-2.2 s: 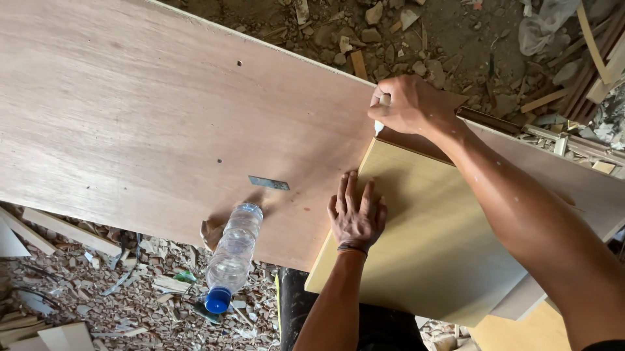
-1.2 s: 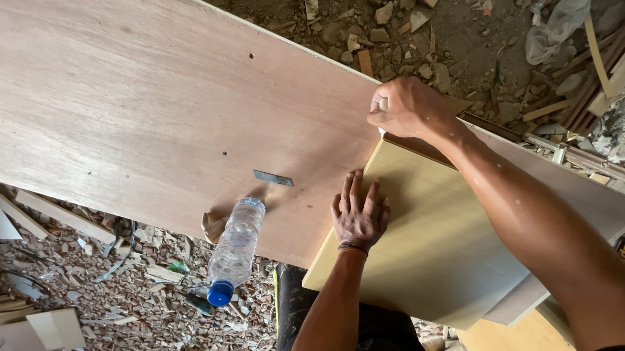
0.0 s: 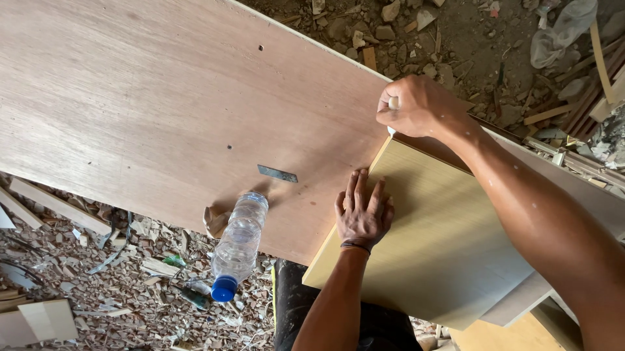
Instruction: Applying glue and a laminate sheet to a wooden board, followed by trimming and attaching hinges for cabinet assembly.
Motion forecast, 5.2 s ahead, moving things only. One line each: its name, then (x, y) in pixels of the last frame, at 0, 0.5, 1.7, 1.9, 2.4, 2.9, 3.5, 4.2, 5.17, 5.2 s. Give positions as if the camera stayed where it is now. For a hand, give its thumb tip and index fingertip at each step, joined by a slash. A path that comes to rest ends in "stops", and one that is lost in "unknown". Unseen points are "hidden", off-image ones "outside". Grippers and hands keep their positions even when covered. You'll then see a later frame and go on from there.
small white glue bottle: (393, 111) (393, 112) (425, 132) (425, 132) (424, 132) (430, 134) (429, 131) (471, 152) (544, 189) (546, 190)
right hand: (389, 118)/(387, 115) (389, 120)/(387, 117) (422, 142)/(425, 130) (421, 142)/(424, 131) (422, 142)/(426, 131) (427, 142)/(435, 131) (425, 140)/(431, 130) (467, 160)/(470, 150) (541, 196)/(542, 187) (543, 198)/(545, 189)

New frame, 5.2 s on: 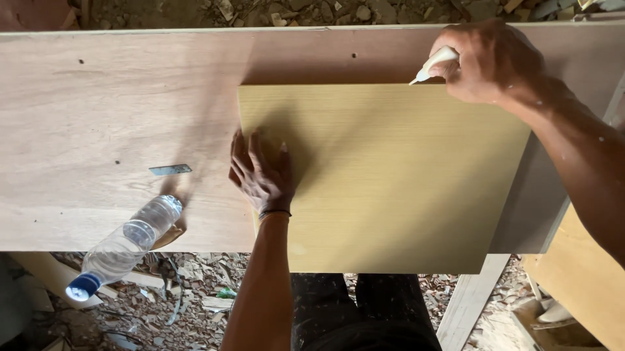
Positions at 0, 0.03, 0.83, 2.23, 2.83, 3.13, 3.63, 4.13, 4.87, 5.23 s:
small white glue bottle: (438, 60) (442, 61) (538, 59) (616, 58) (594, 61) (592, 57) (581, 59) (574, 62) (569, 63) (606, 62)
left hand: (285, 144)/(253, 129) (284, 144)/(252, 130) (282, 143)/(252, 130) (461, 136)/(442, 113) (466, 133)/(450, 110) (468, 133)/(449, 110) (467, 132)/(446, 110) stops
right hand: (439, 71)/(438, 60) (443, 71)/(442, 61) (537, 67)/(533, 55) (611, 65)/(614, 53) (599, 72)/(592, 54) (597, 66)/(587, 50) (596, 64)/(575, 52) (584, 69)/(571, 57) (585, 68)/(569, 57) (611, 68)/(609, 56)

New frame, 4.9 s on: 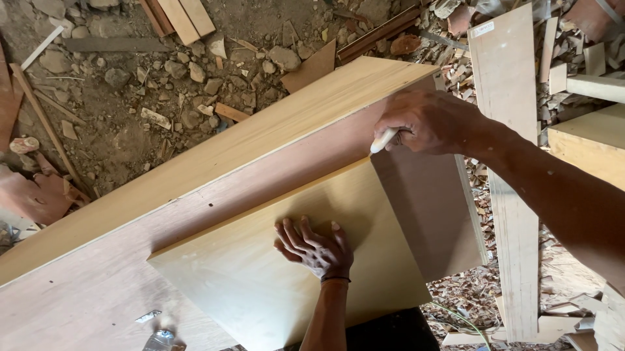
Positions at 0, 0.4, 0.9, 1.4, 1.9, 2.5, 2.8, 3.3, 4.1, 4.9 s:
small white glue bottle: (385, 138) (399, 145) (417, 169) (403, 172) (401, 174) (401, 173) (402, 173) (405, 182) (423, 228) (439, 270)
right hand: (401, 136)/(381, 134) (407, 147)/(398, 140) (411, 163)/(413, 158) (397, 169)/(405, 160) (392, 171)/(402, 163) (393, 170)/(401, 163) (393, 170)/(402, 163) (396, 181)/(403, 173) (415, 227)/(421, 217) (434, 272)/(437, 261)

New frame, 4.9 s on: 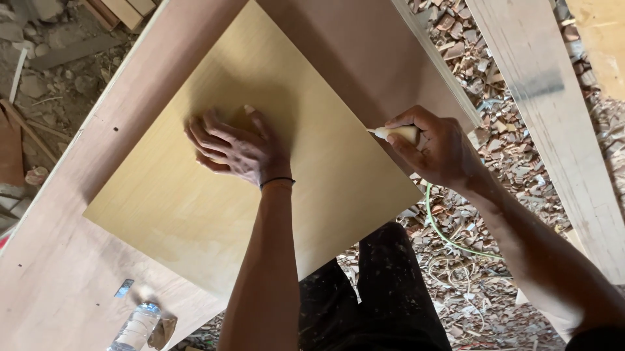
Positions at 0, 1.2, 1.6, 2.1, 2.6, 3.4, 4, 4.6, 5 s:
small white glue bottle: (399, 135) (450, 198) (494, 219) (446, 237) (462, 211) (455, 201) stops
left hand: (246, 105)/(206, 108) (241, 101)/(200, 106) (242, 99)/(201, 105) (248, 103)/(211, 107) (361, 169)/(337, 152) (355, 168)/(332, 152) stops
right hand: (391, 138)/(395, 125) (444, 202)/(444, 197) (483, 225)/(482, 213) (445, 237)/(441, 227) (455, 213)/(458, 208) (453, 208)/(456, 197) (453, 205)/(459, 198) stops

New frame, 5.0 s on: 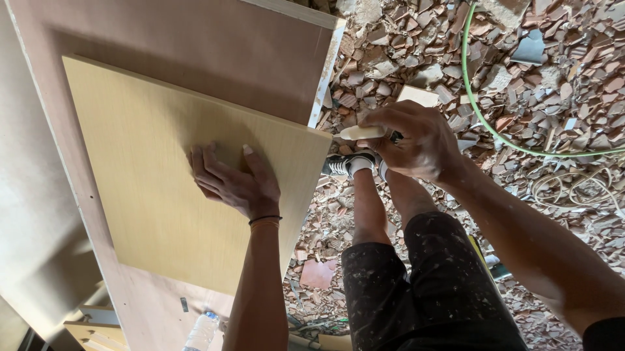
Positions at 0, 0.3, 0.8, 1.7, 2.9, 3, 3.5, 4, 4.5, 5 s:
small white glue bottle: (363, 132) (364, 132) (363, 134) (361, 127) (350, 174) (345, 177) (342, 173) (343, 174) (341, 173) (337, 181)
left hand: (246, 147)/(210, 144) (247, 146)/(210, 143) (246, 145)/(210, 143) (246, 145)/(211, 143) (259, 197)/(230, 175) (254, 208)/(228, 186) stops
right hand: (365, 135)/(366, 126) (366, 134)/(367, 127) (363, 137)/(366, 130) (362, 132)/(364, 122) (351, 174)/(361, 170) (343, 176)/(354, 173) (338, 171)/(351, 168) (338, 172)/(349, 169) (338, 171)/(347, 170) (336, 177)/(344, 179)

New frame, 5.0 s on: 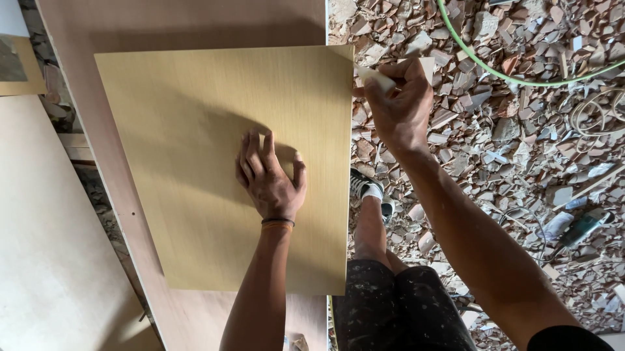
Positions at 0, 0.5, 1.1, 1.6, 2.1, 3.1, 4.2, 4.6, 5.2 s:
small white glue bottle: (377, 81) (378, 63) (375, 123) (372, 170) (370, 207) (367, 269) (365, 315) (429, 332) outside
right hand: (375, 77)/(384, 76) (377, 59)/(384, 60) (373, 120)/(381, 118) (369, 168)/(379, 165) (365, 206)/(374, 202) (364, 268)/(370, 265) (361, 315)/(367, 314) (424, 333)/(428, 323) outside

